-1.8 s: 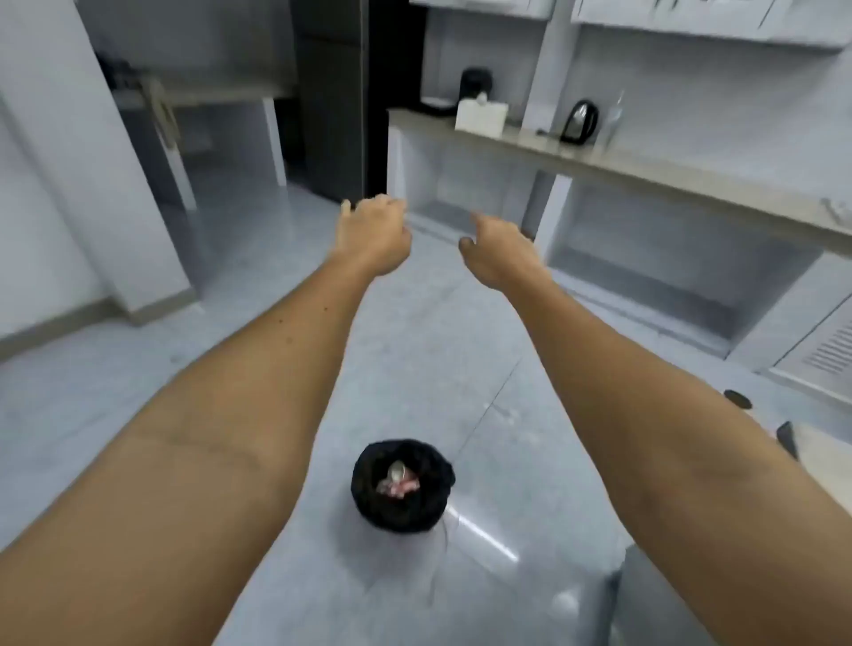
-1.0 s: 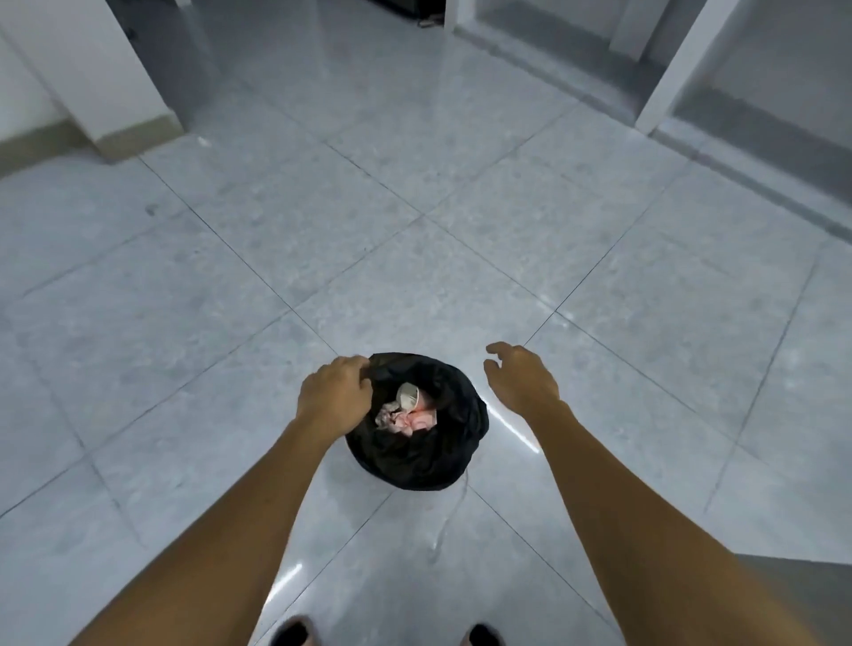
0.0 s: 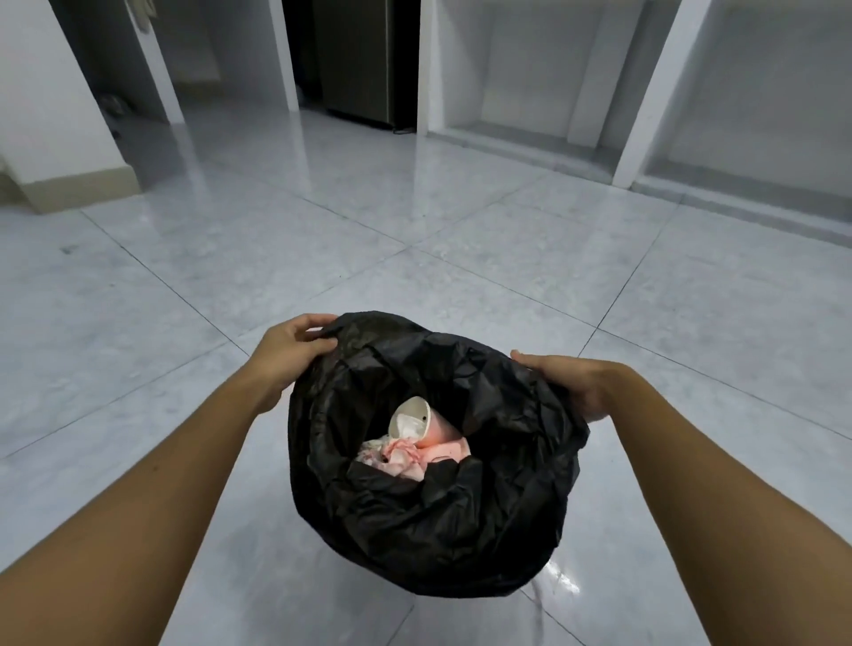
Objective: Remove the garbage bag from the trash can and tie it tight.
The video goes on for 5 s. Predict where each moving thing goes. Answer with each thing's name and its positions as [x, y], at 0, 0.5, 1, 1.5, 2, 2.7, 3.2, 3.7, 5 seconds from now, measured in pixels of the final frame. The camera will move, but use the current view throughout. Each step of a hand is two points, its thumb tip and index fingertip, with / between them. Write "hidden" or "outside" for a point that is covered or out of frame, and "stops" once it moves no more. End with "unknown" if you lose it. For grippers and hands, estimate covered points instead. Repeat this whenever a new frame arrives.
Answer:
black garbage bag: [433, 456] [438, 422] [441, 432] [428, 389] [435, 388] [439, 406] [466, 410] [449, 398] [426, 410]
clear plastic tie strip: [538, 606] [538, 606] [538, 606] [538, 606] [538, 606] [538, 606] [538, 606] [538, 606] [503, 600]
left hand: [336, 343]/[343, 323] [303, 262]/[302, 250] [273, 531]/[280, 517] [243, 301]/[213, 316] [366, 334]/[330, 333] [451, 328]/[424, 299] [471, 371]/[492, 358] [453, 359]/[387, 300] [422, 329]/[416, 317]
right hand: [508, 355]/[504, 403] [558, 279]/[571, 282] [601, 421]/[616, 419] [586, 268]/[586, 285] [474, 306]/[506, 307] [459, 320]/[456, 325] [478, 281]/[472, 324] [483, 320]/[462, 322] [523, 581]/[541, 599]

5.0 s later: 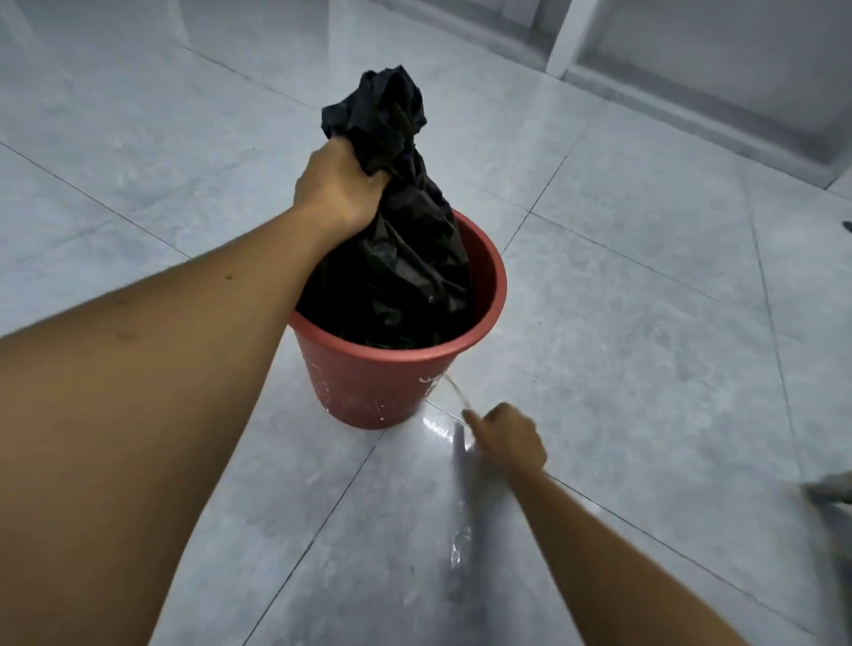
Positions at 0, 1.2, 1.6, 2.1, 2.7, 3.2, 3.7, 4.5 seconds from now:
black garbage bag: [393, 240] [404, 260] [407, 260] [410, 268] [406, 271] [390, 282] [388, 282] [395, 268]
clear plastic tie strip: [466, 413] [486, 412] [486, 412] [486, 412] [486, 412] [486, 412] [571, 357] [532, 223]
left hand: [378, 164]/[367, 157] [424, 174]/[389, 119] [405, 173]/[420, 181] [419, 196]/[399, 187] [418, 219]/[429, 144] [414, 201]/[374, 199] [408, 197]/[364, 189] [385, 199]/[378, 191]
right hand: [471, 416]/[485, 429] [428, 137]/[429, 145] [412, 166]/[378, 136] [432, 165]/[418, 180] [419, 167]/[429, 176] [518, 344]/[523, 363] [557, 338]/[558, 343] [410, 222]/[397, 238]

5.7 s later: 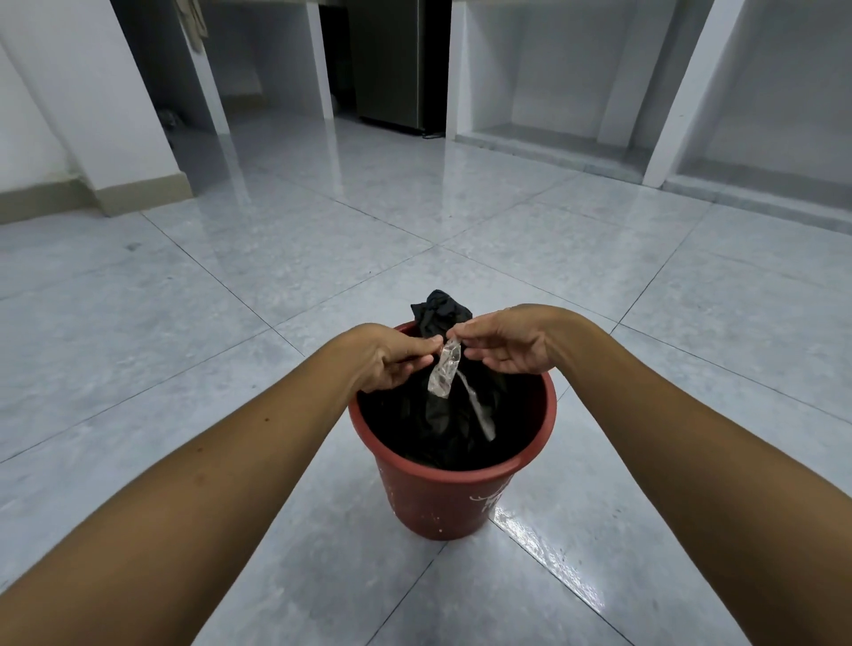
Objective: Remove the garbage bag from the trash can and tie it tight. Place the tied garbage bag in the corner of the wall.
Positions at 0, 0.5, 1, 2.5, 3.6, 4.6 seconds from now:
black garbage bag: [446, 406] [449, 405] [454, 399] hidden outside [28, 147]
clear plastic tie strip: [453, 366] [450, 366] [454, 360] hidden outside outside
left hand: [447, 344]/[438, 348] [451, 347]/[450, 334] [415, 374]/[427, 367] unknown
right hand: [452, 337]/[451, 340] [448, 342]/[453, 335] [519, 336]/[514, 343] unknown

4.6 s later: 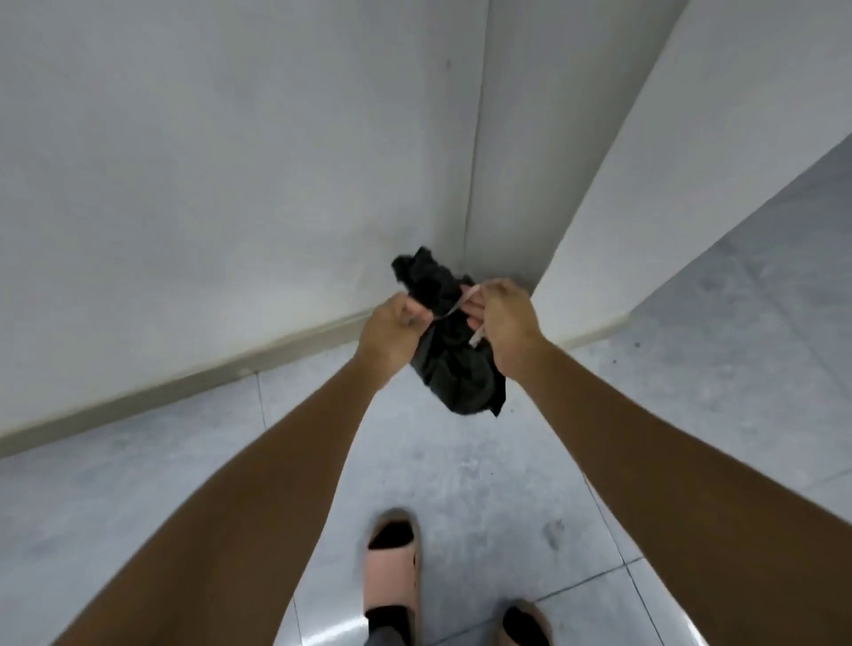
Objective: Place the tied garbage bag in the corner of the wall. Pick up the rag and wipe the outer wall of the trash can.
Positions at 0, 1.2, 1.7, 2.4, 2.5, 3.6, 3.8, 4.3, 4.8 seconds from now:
clear plastic tie strip: [459, 304] [469, 319] hidden hidden hidden hidden hidden hidden hidden
left hand: [424, 316]/[426, 319] [390, 352]/[382, 325] unknown
right hand: [484, 295]/[465, 295] [512, 334]/[514, 329] unknown

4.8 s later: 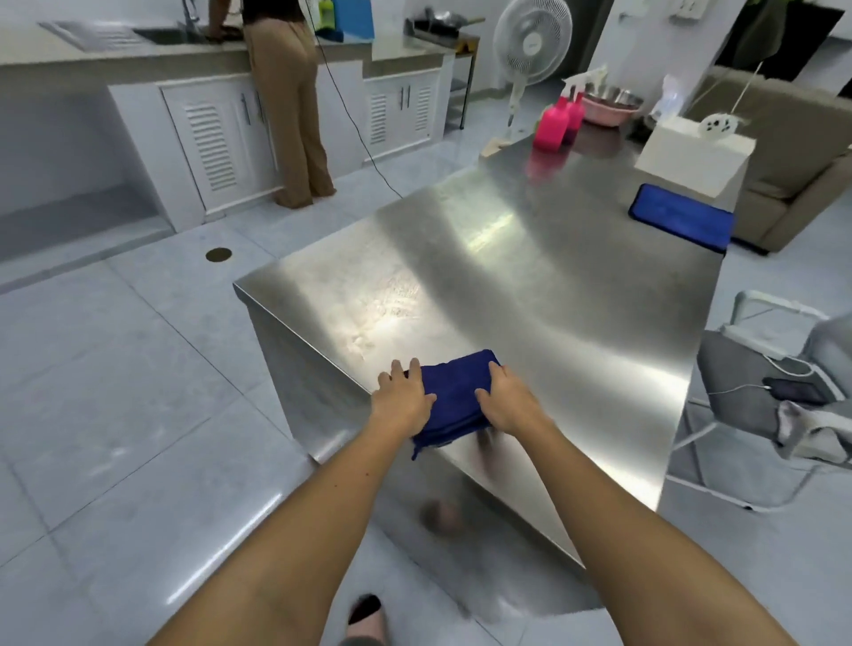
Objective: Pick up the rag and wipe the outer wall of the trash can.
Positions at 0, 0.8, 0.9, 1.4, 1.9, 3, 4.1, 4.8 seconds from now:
dark blue rag: [453, 396] [366, 441] [324, 500] outside outside outside outside outside
left hand: [433, 393]/[413, 358] [297, 452]/[301, 456] [247, 519]/[248, 521] outside outside outside outside outside
right hand: [481, 388]/[493, 362] [406, 414]/[375, 406] [354, 469]/[316, 464] outside outside outside outside outside

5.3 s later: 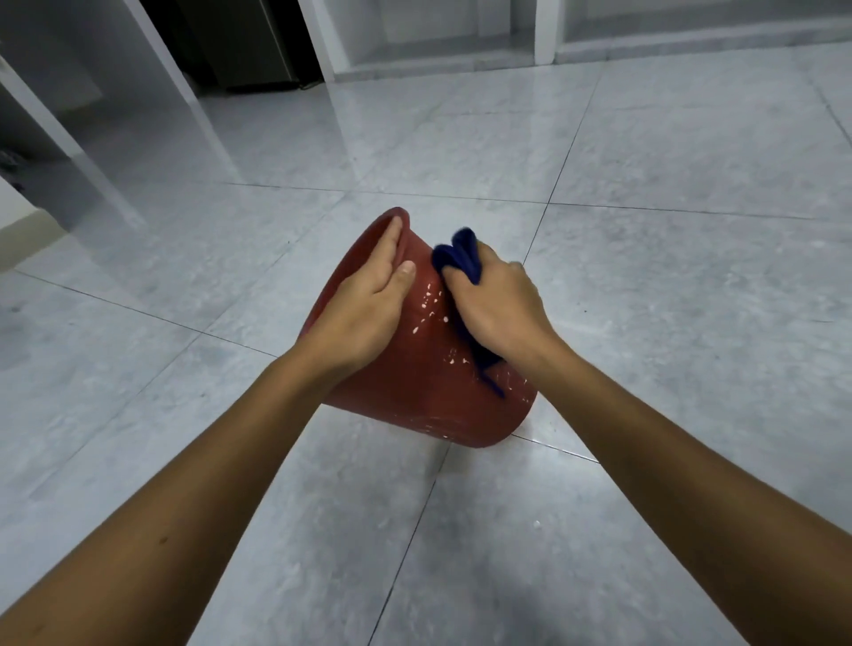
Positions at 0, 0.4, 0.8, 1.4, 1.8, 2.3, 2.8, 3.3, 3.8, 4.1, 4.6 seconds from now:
red plastic trash can: [419, 346] [423, 348] [422, 359] [407, 348] [410, 341] [388, 341] [369, 351] [356, 343] [347, 349] [360, 373] [371, 369]
dark blue rag: [458, 270] [527, 329] [436, 268] [489, 310] [455, 283] [396, 279] [388, 263] [382, 281] [451, 311] [419, 291] [417, 277]
left hand: [410, 258]/[407, 206] [385, 400]/[392, 324] [370, 305]/[376, 237] [375, 276]/[380, 218] [398, 250]/[383, 192] [339, 300]/[328, 238] [349, 253]/[348, 205] [299, 284]/[298, 228] [322, 331]/[314, 266] [337, 270]/[342, 222] [360, 272]/[351, 206]
right hand: [447, 258]/[449, 258] [511, 312]/[511, 320] [430, 267]/[431, 256] [480, 302]/[483, 309] [446, 276]/[452, 259] [390, 281]/[401, 252] [384, 262]/[393, 238] [372, 267]/[380, 264] [444, 300]/[453, 297] [416, 283]/[420, 268] [411, 269]/[424, 248]

